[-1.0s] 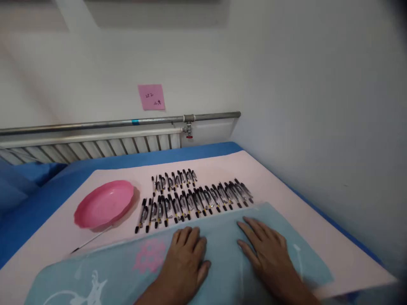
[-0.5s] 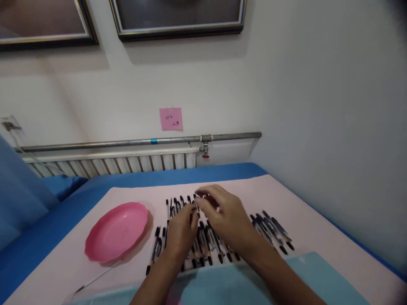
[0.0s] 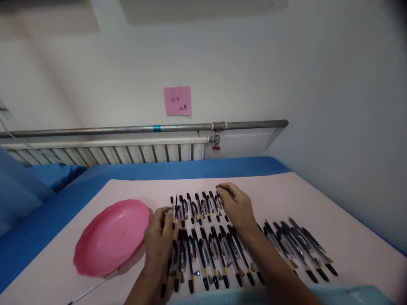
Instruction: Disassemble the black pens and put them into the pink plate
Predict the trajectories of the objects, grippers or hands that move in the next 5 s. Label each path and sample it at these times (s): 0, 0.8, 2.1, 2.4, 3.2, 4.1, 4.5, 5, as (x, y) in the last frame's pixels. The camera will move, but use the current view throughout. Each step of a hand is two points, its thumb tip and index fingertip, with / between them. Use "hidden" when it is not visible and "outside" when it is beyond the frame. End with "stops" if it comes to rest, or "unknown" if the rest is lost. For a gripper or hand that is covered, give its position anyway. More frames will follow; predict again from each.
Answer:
black pen with clear barrel: (172, 208) (172, 208) (172, 208) (172, 208) hidden (195, 181) (194, 181) (187, 185)
thin black ink refill: (176, 206) (176, 206) (176, 206) (176, 206) (176, 206) (176, 206) (176, 206) (171, 187)
left hand: (171, 212)/(172, 210) (166, 211)/(167, 207) (165, 211)/(163, 199) (172, 214)/(173, 215) (171, 217)/(169, 214) (174, 215)/(174, 215) (172, 218)/(172, 220) (170, 202)/(169, 196)
right hand: (219, 186)/(216, 188) (248, 195)/(243, 195) (240, 186)/(253, 160) (211, 175)/(209, 161) (194, 181)/(190, 172) (194, 183)/(194, 188) (192, 184)/(193, 189) (186, 191)/(187, 195)

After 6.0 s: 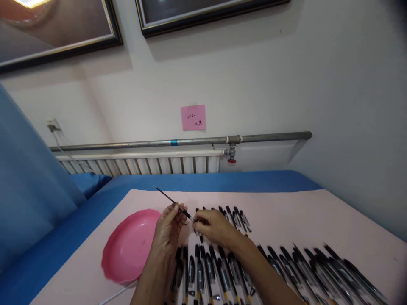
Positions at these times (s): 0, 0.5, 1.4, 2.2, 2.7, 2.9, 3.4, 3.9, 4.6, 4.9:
black pen with clear barrel: (193, 220) (193, 215) (196, 212) (193, 218) (193, 216) (192, 218) (191, 219) (188, 217) (193, 222) (188, 218)
thin black ink refill: (169, 198) (176, 194) hidden hidden hidden hidden hidden hidden hidden hidden
left hand: (179, 205)/(176, 203) (179, 205)/(180, 203) (184, 210)/(184, 209) (173, 205)/(173, 201) (174, 205)/(174, 202) (175, 205)/(175, 202) (176, 205)/(173, 204) (177, 206)/(177, 205) stops
right hand: (200, 225)/(194, 228) (196, 220)/(193, 222) (198, 216)/(196, 218) (198, 222)/(193, 225) (199, 220)/(192, 221) (199, 222)/(192, 223) (195, 221)/(190, 222) (192, 220)/(191, 225) (192, 217)/(187, 223) (190, 221)/(189, 227)

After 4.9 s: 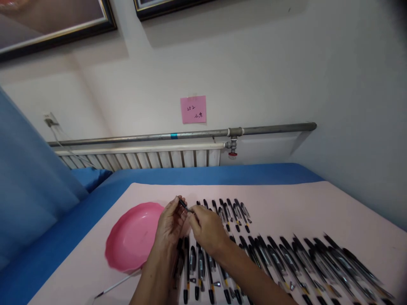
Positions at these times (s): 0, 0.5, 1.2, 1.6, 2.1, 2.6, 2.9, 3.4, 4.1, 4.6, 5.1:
left hand: (179, 199)/(179, 197) (178, 199)/(177, 197) (175, 195)/(175, 193) (178, 196)/(178, 194) (178, 195)/(178, 193) (176, 194)/(176, 191) (179, 195)/(180, 193) (178, 195)/(178, 195) (174, 193)/(173, 192) stops
right hand: (191, 213)/(190, 218) (192, 214)/(190, 218) (191, 210)/(185, 214) (192, 209)/(185, 214) (192, 207)/(189, 217) (192, 209)/(189, 217) (193, 208)/(191, 216) (192, 208)/(188, 218) (188, 213)/(186, 215) (189, 209)/(187, 212) (190, 211)/(183, 212)

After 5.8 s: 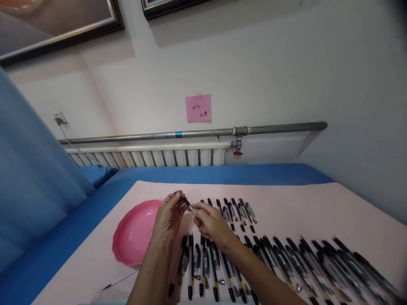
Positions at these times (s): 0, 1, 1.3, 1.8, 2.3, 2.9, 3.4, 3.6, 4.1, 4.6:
black pen with clear barrel: (191, 209) (195, 208) (196, 209) (194, 209) (195, 209) (196, 208) (197, 207) (199, 212) (200, 210) (197, 207)
left hand: (180, 193)/(178, 192) (189, 197)/(186, 199) (184, 194)/(181, 195) (182, 194)/(180, 193) (184, 195)/(183, 192) (189, 197)/(188, 194) (191, 199)/(190, 197) (193, 200)/(191, 198) (197, 203)/(196, 203) (190, 199)/(188, 196)
right hand: (193, 210)/(187, 209) (197, 210)/(195, 213) (200, 212)/(199, 218) (199, 212)/(199, 219) (200, 211)/(198, 217) (202, 210)/(200, 217) (201, 210)/(201, 215) (199, 211)/(199, 212) (202, 211)/(201, 207) (199, 211)/(201, 208)

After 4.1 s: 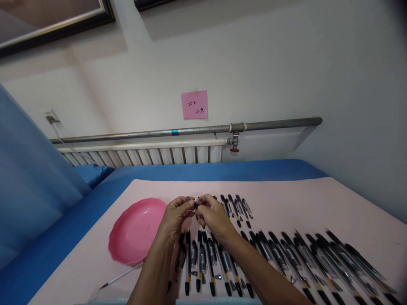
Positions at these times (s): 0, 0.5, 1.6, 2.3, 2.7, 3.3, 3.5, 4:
black pen with clear barrel: (196, 207) (194, 204) (185, 201) (185, 203) (182, 204) (171, 210) (173, 212) (175, 212)
left hand: (194, 201)/(192, 200) (186, 197)/(184, 193) (170, 192)/(169, 190) (169, 192)/(168, 192) (169, 192)/(171, 190) (173, 192)/(174, 191) (176, 193)/(177, 193) (178, 193)/(179, 193)
right hand: (199, 208)/(198, 204) (195, 208)/(197, 205) (192, 207)/(191, 205) (191, 209)/(191, 206) (189, 212)/(188, 215) (206, 205)/(202, 207) (198, 210)/(200, 213) (196, 220)/(193, 219)

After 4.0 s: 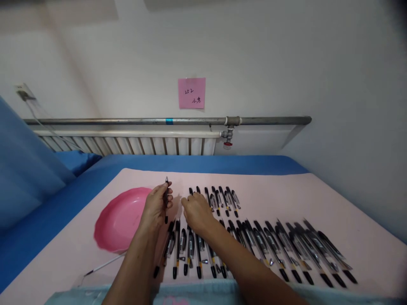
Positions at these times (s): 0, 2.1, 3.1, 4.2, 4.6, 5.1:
black pen with clear barrel: (167, 201) (139, 198) (134, 222) stops
black pen with clear barrel: (191, 192) (191, 192) (181, 194) (187, 193) stops
thin black ink refill: hidden hidden hidden (210, 172) (211, 170) (199, 177)
left hand: (170, 183)/(171, 183) (145, 193)/(142, 191) unknown
right hand: (186, 209)/(184, 208) (203, 184)/(200, 184) (185, 203)/(183, 200) (204, 178)/(205, 178) (204, 177)/(205, 178) (201, 178)/(200, 178)

